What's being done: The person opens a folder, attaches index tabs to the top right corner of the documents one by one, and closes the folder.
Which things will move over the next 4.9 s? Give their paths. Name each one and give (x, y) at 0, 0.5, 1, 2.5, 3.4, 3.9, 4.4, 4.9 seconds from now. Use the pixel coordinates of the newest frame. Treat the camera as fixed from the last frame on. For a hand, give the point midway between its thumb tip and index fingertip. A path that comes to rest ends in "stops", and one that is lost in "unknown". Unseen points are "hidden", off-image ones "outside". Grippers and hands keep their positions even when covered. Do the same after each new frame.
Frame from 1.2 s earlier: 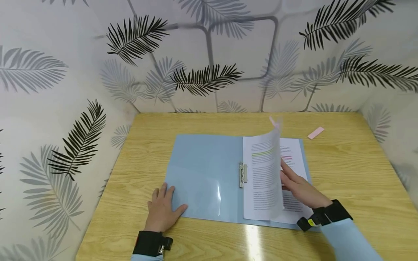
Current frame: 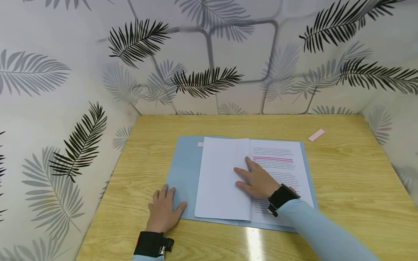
pad of pink index tabs: (316, 135) (316, 135) (316, 135) (317, 134) (264, 174) (242, 195) stops
left hand: (183, 190) (201, 186) (213, 192) (211, 191) (230, 189) (240, 191) stops
right hand: (235, 173) (235, 173) (258, 156) (311, 132) (266, 165) (245, 185) stops

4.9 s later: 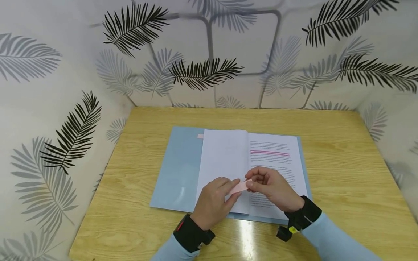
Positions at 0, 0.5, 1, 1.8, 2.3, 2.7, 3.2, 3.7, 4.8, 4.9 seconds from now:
pad of pink index tabs: (240, 186) (239, 182) (241, 177) (248, 178) (248, 178) (250, 175) (265, 166) (315, 140) (313, 131) (312, 131)
single pink index tab: hidden hidden hidden (231, 180) (230, 179) (227, 178) (222, 179) stops
left hand: (239, 183) (238, 179) (230, 176) (231, 180) (229, 179) (226, 178) (221, 179) (218, 180) stops
right hand: (244, 177) (243, 173) (243, 173) (240, 173) (241, 173) (245, 169) (262, 158) (310, 136) (311, 129) (309, 129)

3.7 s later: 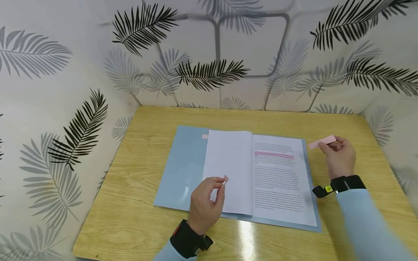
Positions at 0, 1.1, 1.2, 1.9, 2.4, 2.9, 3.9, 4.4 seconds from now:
pad of pink index tabs: (322, 142) (319, 134) stops
single pink index tab: (225, 180) (225, 181) (225, 181) (224, 182) (227, 186) (239, 187) (241, 185) (258, 175)
left hand: (224, 181) (223, 182) (223, 182) (223, 184) (228, 186) (233, 187) (237, 184) (251, 175)
right hand: (316, 139) (316, 132) (313, 132) (318, 129) (276, 147) (237, 185) (245, 178) (254, 170)

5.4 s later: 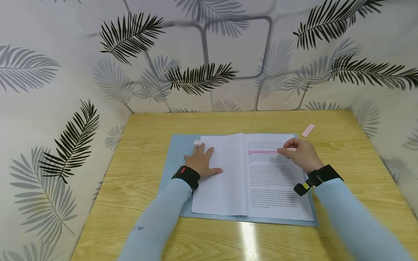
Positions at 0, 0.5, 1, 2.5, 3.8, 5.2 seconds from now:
single pink index tab: (288, 150) (287, 139) stops
left hand: (218, 156) (229, 157) (265, 178) unknown
right hand: (276, 147) (276, 139) (280, 140) stops

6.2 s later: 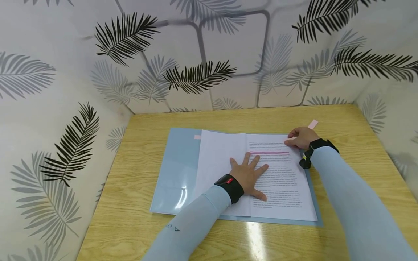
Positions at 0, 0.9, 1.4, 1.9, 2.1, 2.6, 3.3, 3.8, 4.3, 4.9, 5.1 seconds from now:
right hand: (281, 140) (282, 140) (284, 140) (283, 139) (286, 138) (283, 140) (286, 139) (285, 138) (283, 140) (297, 136) (299, 153)

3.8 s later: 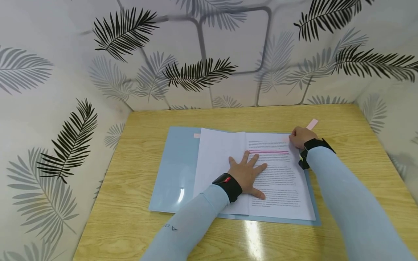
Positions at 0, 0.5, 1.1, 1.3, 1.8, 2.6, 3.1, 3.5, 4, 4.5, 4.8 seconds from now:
printed page with pink highlight: (276, 175) (276, 175) (276, 175) (276, 175) (276, 175) (276, 175) (278, 174) (278, 174) (277, 173) (274, 171) (262, 172)
single pink index tab: (287, 139) (289, 139) (295, 139) (295, 139) (295, 139) (295, 139) (296, 137) (296, 137) (294, 134) (286, 126) (270, 117)
left hand: (263, 177) (263, 177) (247, 165) (215, 159) (200, 174) (209, 192) (209, 193) (209, 193) (208, 194) (207, 191) (207, 190)
right hand: (285, 137) (282, 139) (297, 135) (298, 152) (299, 178) (295, 183) (298, 180) (299, 179) (300, 169) (282, 162) (265, 158)

